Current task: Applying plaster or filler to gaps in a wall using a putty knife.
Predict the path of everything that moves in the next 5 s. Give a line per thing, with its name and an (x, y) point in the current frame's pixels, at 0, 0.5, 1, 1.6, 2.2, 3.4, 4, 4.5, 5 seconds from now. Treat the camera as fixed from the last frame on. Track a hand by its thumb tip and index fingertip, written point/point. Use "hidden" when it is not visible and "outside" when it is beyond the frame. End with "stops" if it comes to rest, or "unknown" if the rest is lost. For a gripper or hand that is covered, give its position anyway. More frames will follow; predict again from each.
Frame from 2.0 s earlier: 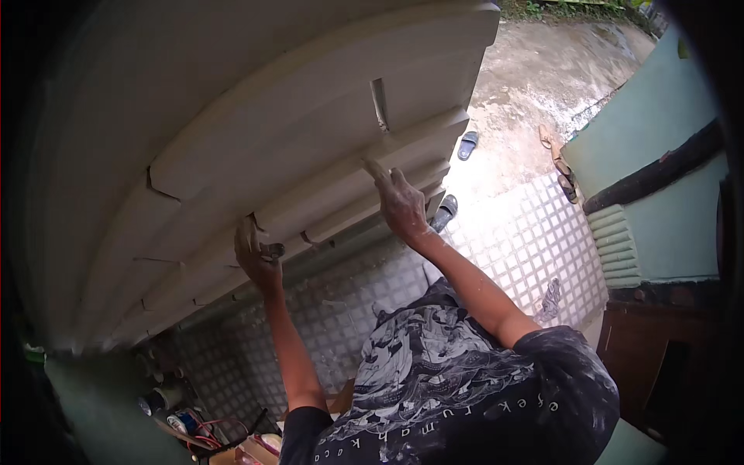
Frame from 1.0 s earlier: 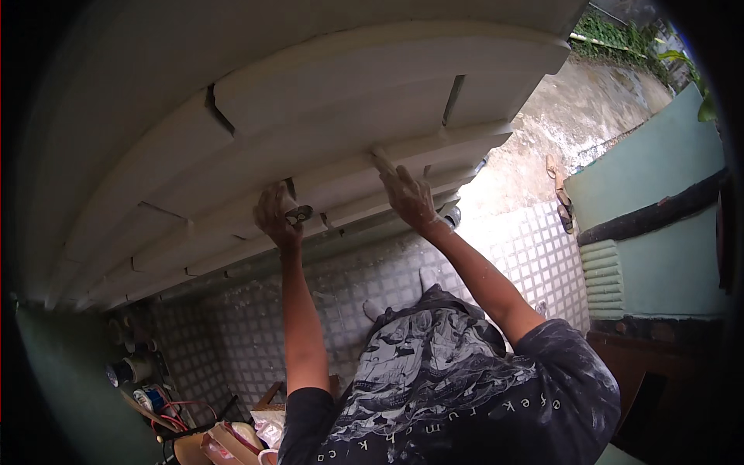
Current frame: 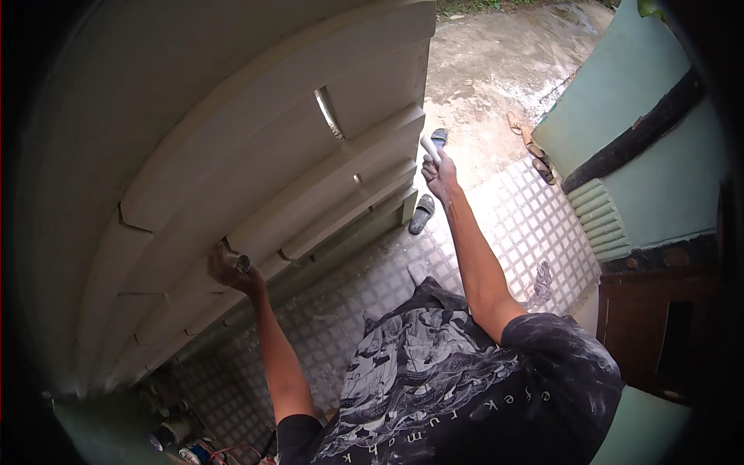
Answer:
folded sandpaper: (430, 150) (369, 182) (429, 144) (412, 154) (402, 150) (443, 134) (406, 155) (397, 160) (408, 156)
right hand: (439, 148)/(425, 146) (379, 175)/(376, 184) (434, 142)/(425, 143) (417, 147)/(410, 151) (393, 161)/(410, 141) (447, 138)/(440, 137) (400, 169)/(406, 146) stops

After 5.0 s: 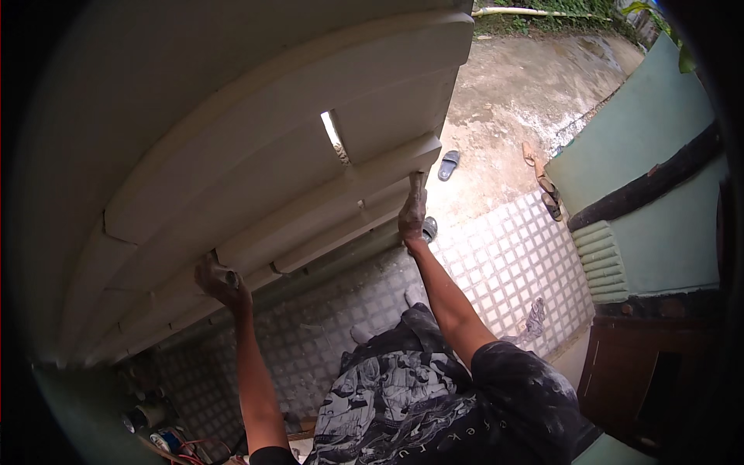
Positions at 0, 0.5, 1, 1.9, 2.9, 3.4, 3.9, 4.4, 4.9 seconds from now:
folded sandpaper: (417, 185) (406, 194) (422, 183) (421, 183) (399, 187) (397, 190) (399, 188) (396, 190) (439, 170)
right hand: (412, 198)/(416, 176) (403, 207)/(392, 190) (410, 192)/(424, 181) (406, 191)/(411, 184) (396, 192)/(401, 181) (399, 191)/(402, 180) (399, 191)/(400, 184) (394, 191)/(398, 185) (431, 174)/(435, 172)

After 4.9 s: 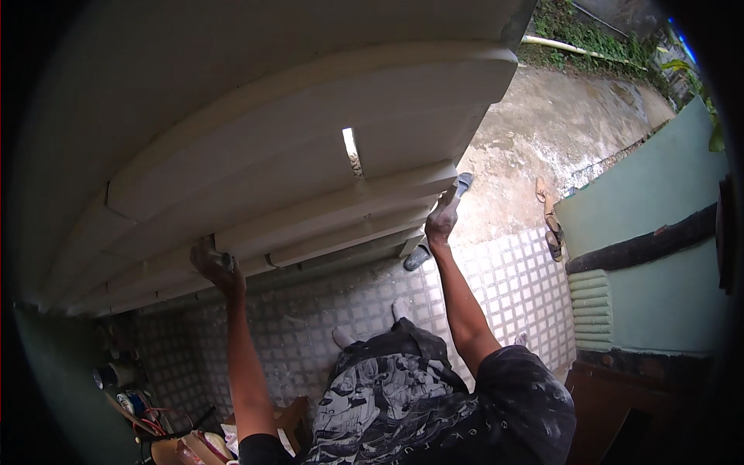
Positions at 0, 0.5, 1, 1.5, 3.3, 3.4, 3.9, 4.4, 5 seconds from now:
putty knife with black and yellow handle: (223, 260) (225, 259) (224, 261) (228, 263) (310, 410) (311, 415) (302, 431) (284, 438) (263, 425)
folded sandpaper: (451, 194) (364, 220) (351, 256) (376, 218) (302, 275) (286, 275) (218, 274) (238, 253) (192, 271)
left hand: (226, 256)/(205, 242) (226, 253)/(206, 240) (225, 256)/(206, 243) (230, 258)/(212, 241) (310, 400)/(310, 400) (311, 405)/(313, 406) (300, 425)/(306, 428) (277, 431)/(286, 428) (258, 417)/(263, 416)
right hand: (441, 197)/(446, 196) (370, 229)/(372, 219) (358, 255)/(354, 246) (381, 225)/(381, 214) (315, 283)/(296, 269) (300, 283)/(280, 269) (233, 286)/(219, 283) (240, 268)/(240, 257) (202, 281)/(202, 271)

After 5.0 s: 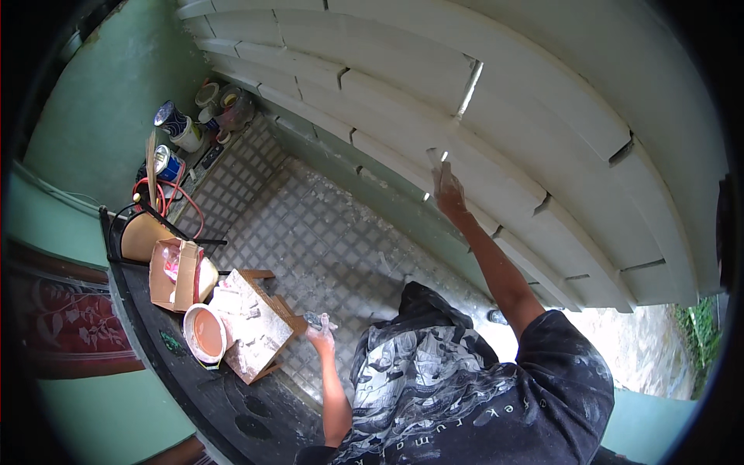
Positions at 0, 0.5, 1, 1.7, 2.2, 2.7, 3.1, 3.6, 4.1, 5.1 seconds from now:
putty knife with black and yellow handle: (316, 322) (301, 328) (316, 175) (336, 89) stops
folded sandpaper: (435, 160) (406, 198) (433, 169) (395, 128) (444, 160) (438, 153) (415, 136) (428, 143) (434, 157) (431, 154)
left hand: (323, 313)/(325, 315) (311, 316)/(310, 315) (330, 172)/(334, 163) (335, 86)/(360, 69) stops
right hand: (436, 177)/(441, 170) (407, 206)/(414, 198) (423, 177)/(434, 170) (406, 139)/(412, 136) (434, 154)/(434, 157) (428, 146)/(434, 148) (421, 140)/(425, 142) (423, 142)/(428, 143) (425, 150)/(429, 152) (428, 153)/(435, 155)

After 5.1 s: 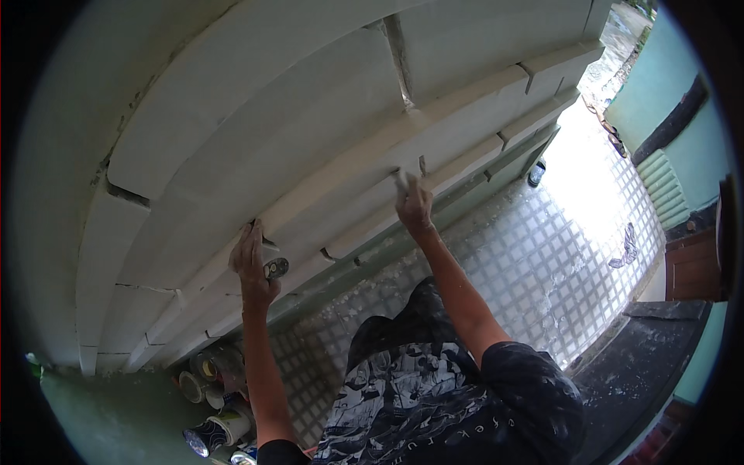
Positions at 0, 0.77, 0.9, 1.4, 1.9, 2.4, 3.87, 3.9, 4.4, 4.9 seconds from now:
putty knife with black and yellow handle: (270, 266) (293, 263) (295, 259) (295, 271) (301, 260) (262, 237) (265, 245) (266, 243) (264, 250) (282, 240)
folded sandpaper: (401, 180) (402, 200) (406, 176) (387, 202) (377, 209) (406, 179) (410, 185) (424, 182) (401, 199) (398, 197)
left hand: (272, 262)/(261, 228) (286, 271)/(264, 226) (292, 266)/(265, 222) (294, 271)/(268, 226) (300, 265)/(266, 225) (261, 252)/(258, 223) (287, 242)/(257, 230) (287, 242)/(257, 231) (287, 250)/(254, 227) (298, 241)/(271, 210)
right hand: (398, 184)/(403, 176) (399, 208)/(395, 197) (405, 192)/(399, 187) (399, 213)/(393, 210) (392, 225)/(390, 221) (395, 189)/(394, 187) (401, 194)/(398, 201) (406, 193)/(402, 199) (405, 190)/(407, 190) (403, 205)/(409, 203)

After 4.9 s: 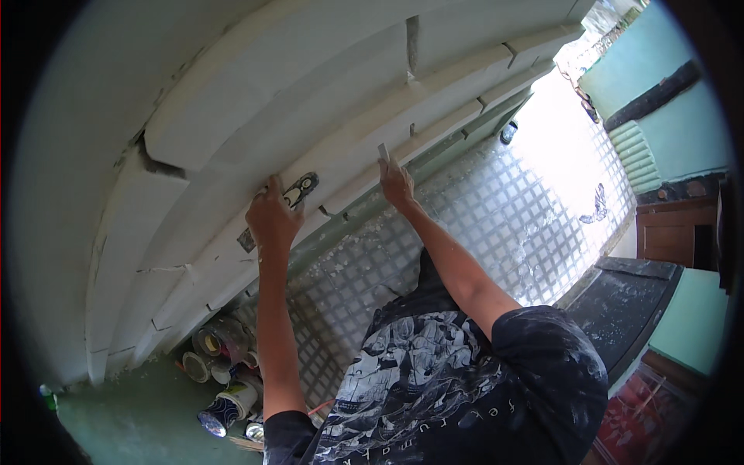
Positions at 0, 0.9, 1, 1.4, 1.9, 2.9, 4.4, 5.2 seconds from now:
putty knife with black and yellow handle: (286, 202) (287, 209) (287, 210) (284, 209) (294, 223) (352, 309) (201, 301) (211, 291)
folded sandpaper: (385, 156) (394, 152) (436, 154) (407, 143) (432, 171) (396, 177) (286, 228) (300, 249)
left hand: (301, 202)/(274, 176) (295, 216)/(274, 178) (291, 217)/(273, 180) (284, 213)/(272, 180) (305, 224)/(294, 208) (358, 298)/(361, 305) (207, 297)/(181, 280) (213, 288)/(191, 274)
right hand: (391, 162)/(395, 161) (399, 162)/(404, 155) (419, 156)/(424, 150) (399, 149)/(399, 153) (427, 185)/(430, 187) (398, 185)/(398, 179) (288, 241)/(284, 233) (303, 248)/(302, 238)

